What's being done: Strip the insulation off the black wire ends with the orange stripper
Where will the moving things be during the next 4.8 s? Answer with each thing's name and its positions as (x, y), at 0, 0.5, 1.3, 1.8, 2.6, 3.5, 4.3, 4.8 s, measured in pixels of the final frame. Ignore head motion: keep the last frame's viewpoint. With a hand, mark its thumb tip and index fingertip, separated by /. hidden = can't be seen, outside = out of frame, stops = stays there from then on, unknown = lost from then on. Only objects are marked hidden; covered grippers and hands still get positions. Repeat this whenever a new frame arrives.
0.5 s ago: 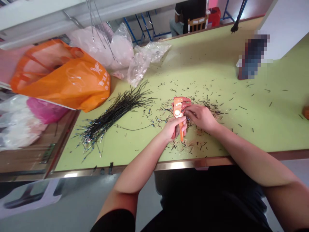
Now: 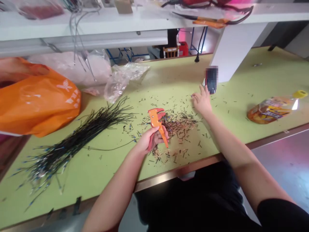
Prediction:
orange wire stripper: (156, 124) (160, 126) (162, 127) (162, 128) (156, 125) (162, 130) stops
short black wire piece: hidden hidden (174, 116) (175, 117) (179, 113) (172, 122) stops
left hand: (160, 127)/(164, 131) (163, 129)/(167, 134) (167, 133)/(169, 136) (169, 133)/(167, 139) (163, 130)/(164, 134) (164, 133)/(170, 140) (166, 133)/(166, 143) (166, 130)/(163, 141)
right hand: (194, 97)/(192, 98) (200, 91)/(198, 91) (173, 117)/(170, 118) (173, 117)/(170, 120) (176, 114)/(174, 116) (168, 126)/(166, 129) stops

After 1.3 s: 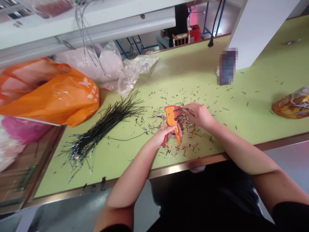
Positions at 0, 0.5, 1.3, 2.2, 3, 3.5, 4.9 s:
orange wire stripper: (172, 121) (171, 121) (166, 119) (171, 123) stops
short black wire piece: (184, 109) (185, 110) (189, 105) (181, 116) stops
left hand: (176, 127)/(179, 129) (179, 126)/(177, 132) (173, 123)/(174, 127) (173, 127)/(180, 134) (175, 127)/(176, 136) (175, 124)/(173, 134) (173, 127)/(177, 133)
right hand: (183, 110)/(179, 111) (183, 110)/(179, 113) (186, 107)/(184, 110) (178, 119)/(175, 122) (178, 119)/(174, 123) (177, 119)/(173, 122) (176, 121)/(174, 122)

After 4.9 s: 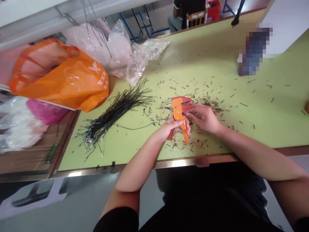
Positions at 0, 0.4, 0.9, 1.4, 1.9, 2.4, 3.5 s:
short black wire piece: (190, 109) (189, 110) (189, 110) (189, 111) (190, 111) (190, 109) (198, 103)
left hand: (183, 121)/(186, 127) (184, 121)/(185, 128) (183, 120)/(187, 127) (185, 120)/(185, 128) (187, 119)/(184, 130) (185, 118)/(185, 127) (169, 111)/(170, 107)
right hand: (186, 114)/(184, 115) (186, 113)/(183, 114) (186, 113)/(184, 115) (185, 116)/(184, 117) (185, 116)/(183, 117) (186, 113)/(182, 116) (194, 104)/(190, 105)

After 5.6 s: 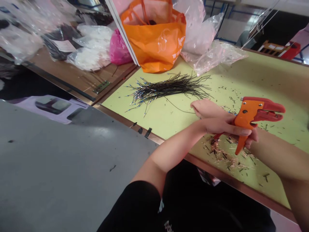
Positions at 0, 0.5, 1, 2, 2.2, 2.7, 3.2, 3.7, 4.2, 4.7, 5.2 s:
orange wire stripper: (245, 121) (249, 129) (251, 134) (248, 130) (245, 126) (240, 131) stops
long black wire with blue tip: (180, 110) (180, 110) (180, 110) (245, 78) (308, 109) (304, 148) outside (300, 166) (301, 165) (302, 165) outside
left hand: (248, 142)/(251, 141) (250, 153)/(253, 149) (248, 156)/(252, 153) (259, 143)/(249, 147) (255, 134)/(245, 142) (249, 137)/(241, 144) (247, 140)/(240, 142) (248, 139)/(240, 141) (248, 139)/(240, 142) (249, 138)/(241, 142) (250, 136)/(241, 140)

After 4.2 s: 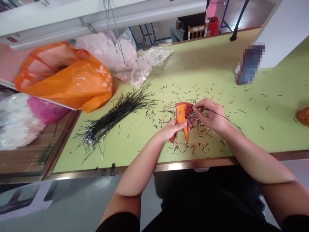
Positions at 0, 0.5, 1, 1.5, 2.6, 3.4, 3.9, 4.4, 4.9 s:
long black wire with blue tip: (228, 120) (226, 121) (227, 113) (223, 109) (230, 109) (222, 107) (222, 107) (220, 108) (219, 112)
left hand: (187, 123)/(189, 126) (186, 122)/(189, 126) (184, 120)/(189, 124) (184, 121)/(189, 127) (182, 120)/(188, 128) (187, 122)/(185, 129) (185, 122)/(187, 127) (186, 122)/(187, 128) (189, 120)/(182, 129)
right hand: (195, 109)/(194, 112) (193, 111)/(193, 113) (196, 105)/(198, 106) (195, 106)/(196, 108) (197, 101)/(196, 104) (196, 103)/(194, 104) (198, 102)/(196, 103) (197, 103)/(195, 104) (198, 102)/(193, 105)

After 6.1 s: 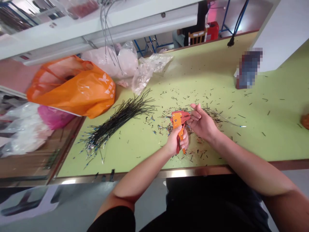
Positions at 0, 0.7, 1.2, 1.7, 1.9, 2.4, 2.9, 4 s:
orange wire stripper: (178, 127) (165, 120) (175, 126) (178, 128) (178, 128) (177, 128) (176, 126) (171, 119)
long black wire with blue tip: (220, 121) (239, 104) (216, 114) (213, 116) (212, 116) (211, 116) (213, 115) (214, 105)
left hand: (182, 124)/(183, 138) (163, 113)/(169, 127) (171, 117)/(184, 134) (172, 119)/(185, 136) (173, 118)/(184, 136) (168, 118)/(183, 134) (168, 116)/(180, 135) (169, 118)/(173, 124)
right hand: (197, 99)/(193, 105) (223, 84)/(220, 94) (191, 109)/(196, 114) (187, 110)/(191, 121) (187, 111)/(190, 120) (185, 112)/(188, 122) (186, 112)/(188, 120) (197, 102)/(195, 114)

